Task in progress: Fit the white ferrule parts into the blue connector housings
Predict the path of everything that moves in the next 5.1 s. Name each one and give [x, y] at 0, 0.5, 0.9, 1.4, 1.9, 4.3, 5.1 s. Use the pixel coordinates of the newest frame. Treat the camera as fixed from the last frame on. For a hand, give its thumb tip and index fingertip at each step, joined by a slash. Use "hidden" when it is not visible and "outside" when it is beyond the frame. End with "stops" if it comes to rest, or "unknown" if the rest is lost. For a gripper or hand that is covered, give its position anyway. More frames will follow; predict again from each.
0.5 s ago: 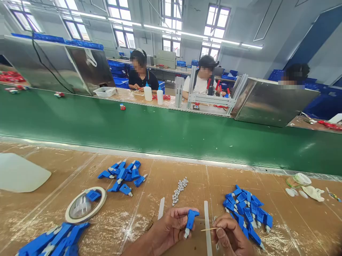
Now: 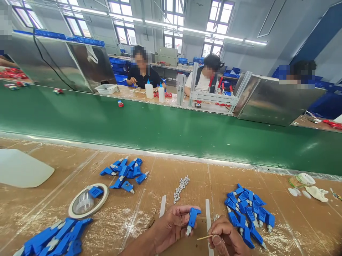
blue connector housing with white tip: [192, 218] [192, 218] [192, 217] [192, 217] [193, 218] [161, 173] hidden
left hand: [194, 217]/[200, 211] [192, 216]/[199, 209] [192, 216]/[199, 209] [192, 217]/[199, 209] [193, 218]/[200, 211] [162, 176]/[162, 173] unknown

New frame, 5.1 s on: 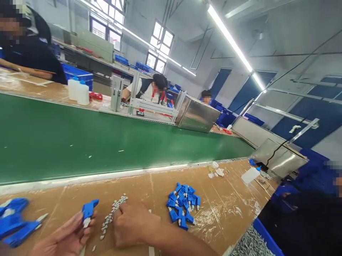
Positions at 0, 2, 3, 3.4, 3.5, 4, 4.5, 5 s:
right hand: [106, 230]/[107, 232] [127, 234]/[134, 235] [128, 237]/[136, 229] [128, 235]/[136, 230] [129, 235]/[135, 231] [127, 233]/[134, 232] [131, 226]/[139, 228] [147, 209]/[151, 216]

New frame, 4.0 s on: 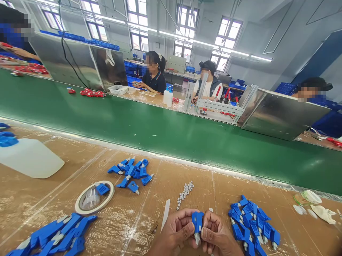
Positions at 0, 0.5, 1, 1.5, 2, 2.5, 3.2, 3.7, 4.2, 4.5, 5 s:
blue connector housing with white tip: [197, 224] [197, 223] [197, 227] [196, 229] [195, 229] [196, 233] [197, 233] [197, 233] [197, 235] [196, 233] [196, 229]
left hand: [194, 226]/[202, 217] [195, 224]/[201, 218] [194, 230]/[202, 218] [194, 235]/[202, 218] [190, 235]/[202, 221] [192, 242]/[202, 219] [193, 242]/[204, 222] [193, 243]/[202, 221] [195, 247]/[202, 221] [195, 243]/[202, 218] [191, 236]/[200, 215]
right hand: [200, 231]/[203, 232] [203, 226]/[206, 231] [217, 217]/[217, 226] [214, 218]/[215, 227] [212, 223]/[210, 231] [210, 236]/[206, 235] [207, 237]/[208, 234] [206, 236]/[208, 236] [208, 232]/[208, 234] [208, 228]/[209, 231] [210, 227]/[209, 229]

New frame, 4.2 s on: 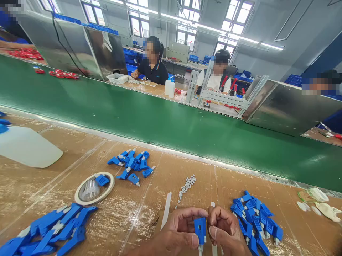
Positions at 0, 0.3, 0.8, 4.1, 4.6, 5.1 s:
blue connector housing with white tip: hidden hidden hidden [252, 208] [242, 235] [195, 220]
left hand: [198, 245]/[206, 217] [199, 242]/[206, 215] [195, 233]/[204, 212] [246, 240]/[254, 227] [244, 242]/[237, 229] [199, 222]/[194, 215]

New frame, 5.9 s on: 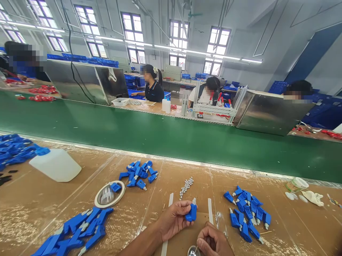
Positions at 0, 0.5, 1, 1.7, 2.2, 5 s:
blue connector housing with white tip: [192, 212] [193, 215] [193, 215] [193, 215] [176, 189] [189, 204]
thin wooden stick: [197, 247] [206, 212] [201, 209] [199, 232] [197, 249] hidden
left hand: [193, 207]/[194, 210] [194, 209]/[193, 216] [195, 209]/[195, 216] [194, 210]/[195, 216] [175, 187]/[178, 185] [188, 196]/[192, 203]
right hand: [195, 239]/[198, 248] [212, 209]/[207, 214] [205, 208]/[202, 212] unknown

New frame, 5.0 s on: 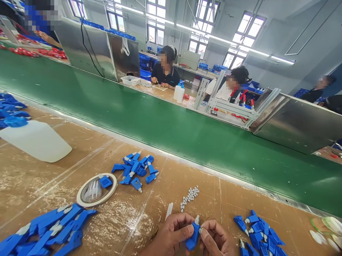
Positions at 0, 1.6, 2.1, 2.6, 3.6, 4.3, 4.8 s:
blue connector housing with white tip: [193, 235] [191, 244] [196, 242] [194, 244] [195, 251] [178, 241] [133, 165]
left hand: [195, 226]/[197, 231] [195, 230]/[187, 243] [194, 234]/[191, 244] [195, 240]/[189, 246] [194, 243]/[197, 253] [180, 233]/[181, 240] [136, 167]/[137, 168]

